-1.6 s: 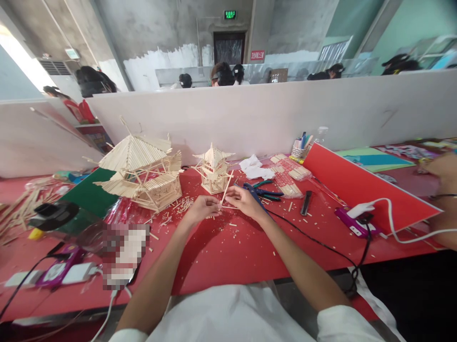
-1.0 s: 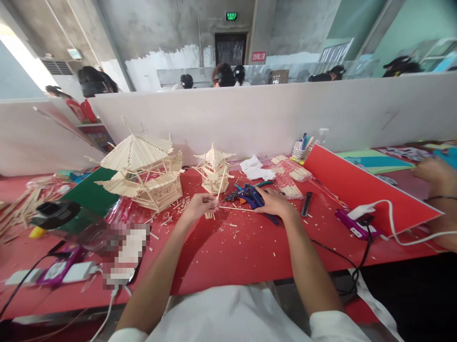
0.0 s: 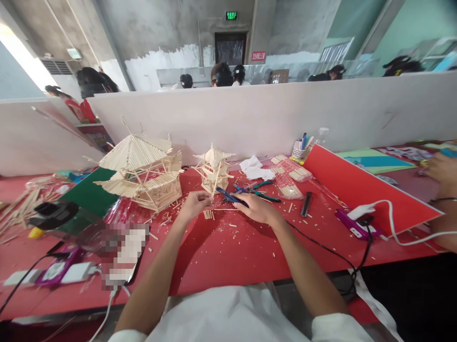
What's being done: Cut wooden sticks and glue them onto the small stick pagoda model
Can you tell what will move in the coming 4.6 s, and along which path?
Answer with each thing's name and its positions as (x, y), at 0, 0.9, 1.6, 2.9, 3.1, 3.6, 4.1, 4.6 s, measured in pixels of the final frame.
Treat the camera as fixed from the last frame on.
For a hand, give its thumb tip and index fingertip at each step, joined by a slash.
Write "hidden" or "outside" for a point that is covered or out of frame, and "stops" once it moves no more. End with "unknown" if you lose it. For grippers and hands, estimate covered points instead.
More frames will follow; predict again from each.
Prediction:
blue-handled cutting pliers: (231, 198) (225, 203) (223, 203) (222, 195) (221, 196) (221, 195) (219, 200) (217, 205)
thin wooden stick: (216, 182) (221, 188) (221, 190) (225, 182) (224, 183) (223, 182) (219, 187) (219, 187)
right hand: (234, 204)/(227, 197) (229, 209)/(220, 203) (228, 208)/(219, 204) (228, 203)/(220, 196) (227, 203)/(220, 197) (227, 203)/(221, 195) (225, 206)/(220, 200) (225, 208)/(225, 211)

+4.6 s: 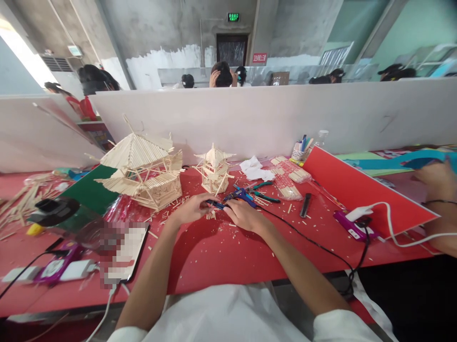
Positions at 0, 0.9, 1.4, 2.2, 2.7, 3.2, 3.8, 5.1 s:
blue-handled cutting pliers: (217, 204) (216, 204) (219, 203) (222, 201) (243, 191) (246, 189) (264, 200) (264, 200)
thin wooden stick: (220, 187) (220, 187) (220, 186) (225, 187) (215, 199) (215, 199) (220, 198) hidden
left hand: (211, 210)/(221, 202) (213, 209)/(220, 204) (214, 209)/(219, 204) (215, 206)/(218, 202) (201, 206)/(206, 206) (202, 210)/(206, 212) (208, 207)/(211, 206) (205, 218)/(214, 213)
right hand: (225, 207)/(225, 210) (223, 207)/(226, 211) (223, 206)/(225, 209) (224, 204)/(228, 205) (238, 198)/(244, 189) (241, 195)/(246, 184) (228, 196)/(226, 198) (219, 214)/(214, 211)

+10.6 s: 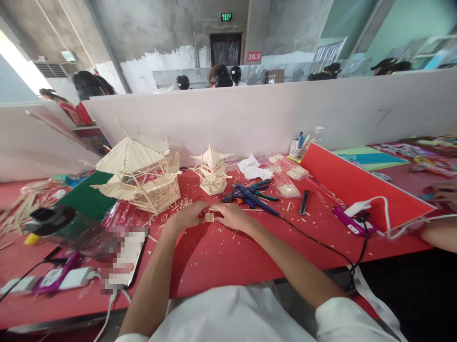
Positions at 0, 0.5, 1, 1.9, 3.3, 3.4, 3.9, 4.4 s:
left hand: (204, 219)/(209, 215) (206, 221)/(210, 214) (203, 223)/(207, 216) (198, 220)/(204, 213) (224, 206)/(218, 203) stops
right hand: (215, 218)/(209, 210) (216, 218)/(210, 209) (222, 202)/(215, 202) (220, 199)/(214, 204) (220, 201)/(219, 195) (220, 202)/(219, 195) (220, 201)/(218, 197) (221, 201)/(217, 199)

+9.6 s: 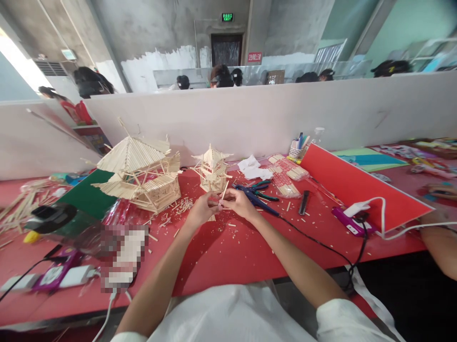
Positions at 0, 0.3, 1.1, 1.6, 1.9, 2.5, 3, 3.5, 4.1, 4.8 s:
blue-handled cutting pliers: (259, 202) (259, 202) (259, 202) (248, 193) (251, 195) (249, 193) (231, 202) (230, 207) (224, 209) (221, 210)
thin wooden stick: (224, 194) (225, 195) (219, 192) (216, 190) (214, 189) (208, 190) (212, 193) stops
left hand: (226, 209)/(219, 201) (224, 209)/(219, 202) (222, 206)/(216, 200) (219, 205)/(213, 201) (217, 207)/(211, 202) (211, 207)/(205, 202) (216, 209)/(209, 202) (217, 210)/(211, 202) (215, 213)/(208, 202) (213, 212)/(206, 202)
right hand: (218, 203)/(221, 199) (218, 204)/(220, 199) (225, 196)/(224, 193) (248, 200)/(248, 187) (256, 212)/(253, 186) (254, 203)/(253, 189) (240, 208)/(238, 205) (237, 214)/(231, 204) (231, 215)/(223, 208) (227, 214)/(220, 209)

